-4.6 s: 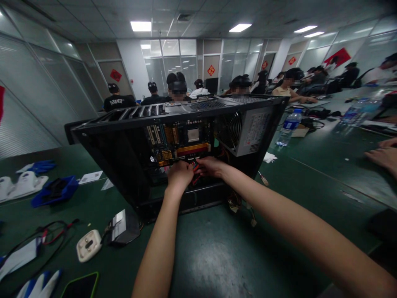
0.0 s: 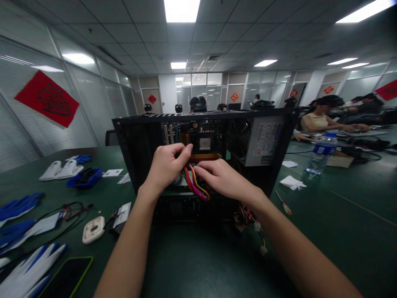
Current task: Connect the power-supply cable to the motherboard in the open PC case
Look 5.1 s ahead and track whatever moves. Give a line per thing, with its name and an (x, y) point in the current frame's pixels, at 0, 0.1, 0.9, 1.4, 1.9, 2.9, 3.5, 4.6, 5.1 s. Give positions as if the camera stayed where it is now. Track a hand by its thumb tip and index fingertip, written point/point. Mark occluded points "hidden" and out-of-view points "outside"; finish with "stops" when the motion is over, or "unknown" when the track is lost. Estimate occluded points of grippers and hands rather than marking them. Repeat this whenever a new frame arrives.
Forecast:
multicoloured power cable bundle with black connector: (194, 180) (193, 179) (193, 187) (204, 163) (204, 172) (213, 163) (219, 165) stops
left hand: (192, 148)/(180, 165) (190, 146)/(179, 164) (208, 149)/(197, 159) (205, 152)/(199, 158) (201, 163)/(201, 157) (210, 150)/(201, 144) (213, 145)/(204, 144) (213, 151)/(213, 139) (216, 159)/(215, 140)
right hand: (194, 168)/(198, 181) (195, 171)/(198, 183) (194, 187)/(191, 198) (195, 166)/(193, 180) (198, 158)/(197, 169) (209, 147)/(208, 157) (215, 144)/(208, 153) (215, 142)/(214, 152) (212, 144)/(213, 154)

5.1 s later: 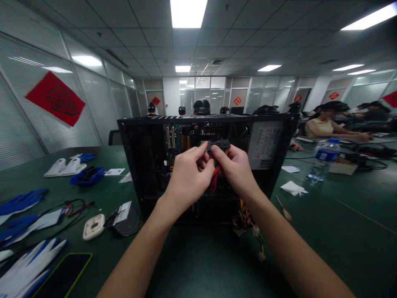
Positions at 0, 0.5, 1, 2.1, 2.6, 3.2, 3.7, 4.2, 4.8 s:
multicoloured power cable bundle with black connector: (216, 169) (219, 170) (201, 178) (205, 181) (205, 181) (204, 182) (201, 182) (205, 178) (207, 176)
left hand: (215, 161)/(215, 143) (215, 162)/(218, 171) (195, 172)/(194, 179) (199, 175)/(198, 177) (200, 176)/(198, 176) (199, 174)/(198, 178) (198, 176)/(198, 181) (202, 168)/(201, 174) (207, 174)/(201, 187)
right hand: (211, 147)/(212, 156) (212, 148)/(215, 156) (204, 160)/(206, 170) (205, 167)/(209, 174) (205, 167)/(210, 175) (204, 167)/(208, 175) (201, 171)/(206, 178) (207, 162)/(205, 171) (208, 164)/(210, 174)

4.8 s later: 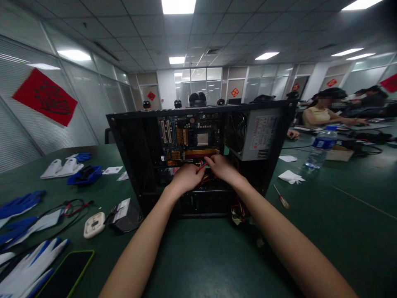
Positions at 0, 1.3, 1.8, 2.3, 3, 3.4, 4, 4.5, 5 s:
left hand: (205, 168)/(199, 180) (207, 174)/(201, 180) (204, 173)/(197, 179) (203, 174)/(196, 179) (203, 172)/(196, 177) (203, 172)/(197, 176) (201, 171)/(195, 174) stops
right hand: (205, 157)/(207, 167) (210, 169)/(209, 171) (210, 169)/(210, 171) (212, 170)/(210, 170) (211, 170)/(210, 170) stops

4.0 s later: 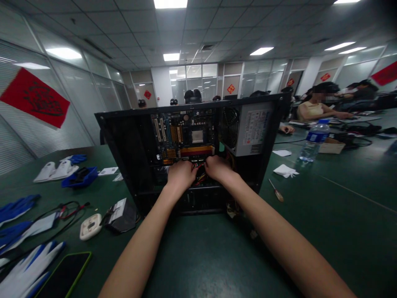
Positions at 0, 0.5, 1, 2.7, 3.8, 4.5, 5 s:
multicoloured power cable bundle with black connector: (201, 171) (201, 171) (201, 170) (202, 178) (195, 186) (183, 167) (201, 160)
left hand: (197, 168)/(191, 172) (197, 168)/(191, 172) (197, 168)/(189, 169) (198, 173)/(192, 178) (190, 196)/(188, 193) (187, 169)/(189, 160) (197, 166)/(200, 151)

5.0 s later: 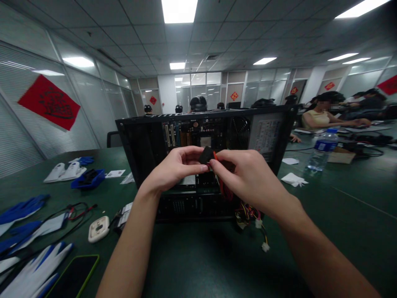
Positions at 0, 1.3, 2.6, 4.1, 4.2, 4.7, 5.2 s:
multicoloured power cable bundle with black connector: (215, 166) (227, 165) (216, 163) (208, 170) (208, 170) (207, 166) (205, 175)
left hand: (212, 171)/(213, 157) (217, 151)/(208, 144) (213, 147)/(212, 148) (210, 158)/(218, 156) (211, 158)/(220, 157) (209, 158)/(207, 174) (199, 167)/(198, 173)
right hand: (212, 161)/(216, 172) (219, 145)/(216, 157) (214, 145)/(217, 159) (213, 156)/(202, 151) (213, 157)/(202, 152) (214, 154)/(204, 149) (214, 168)/(214, 169)

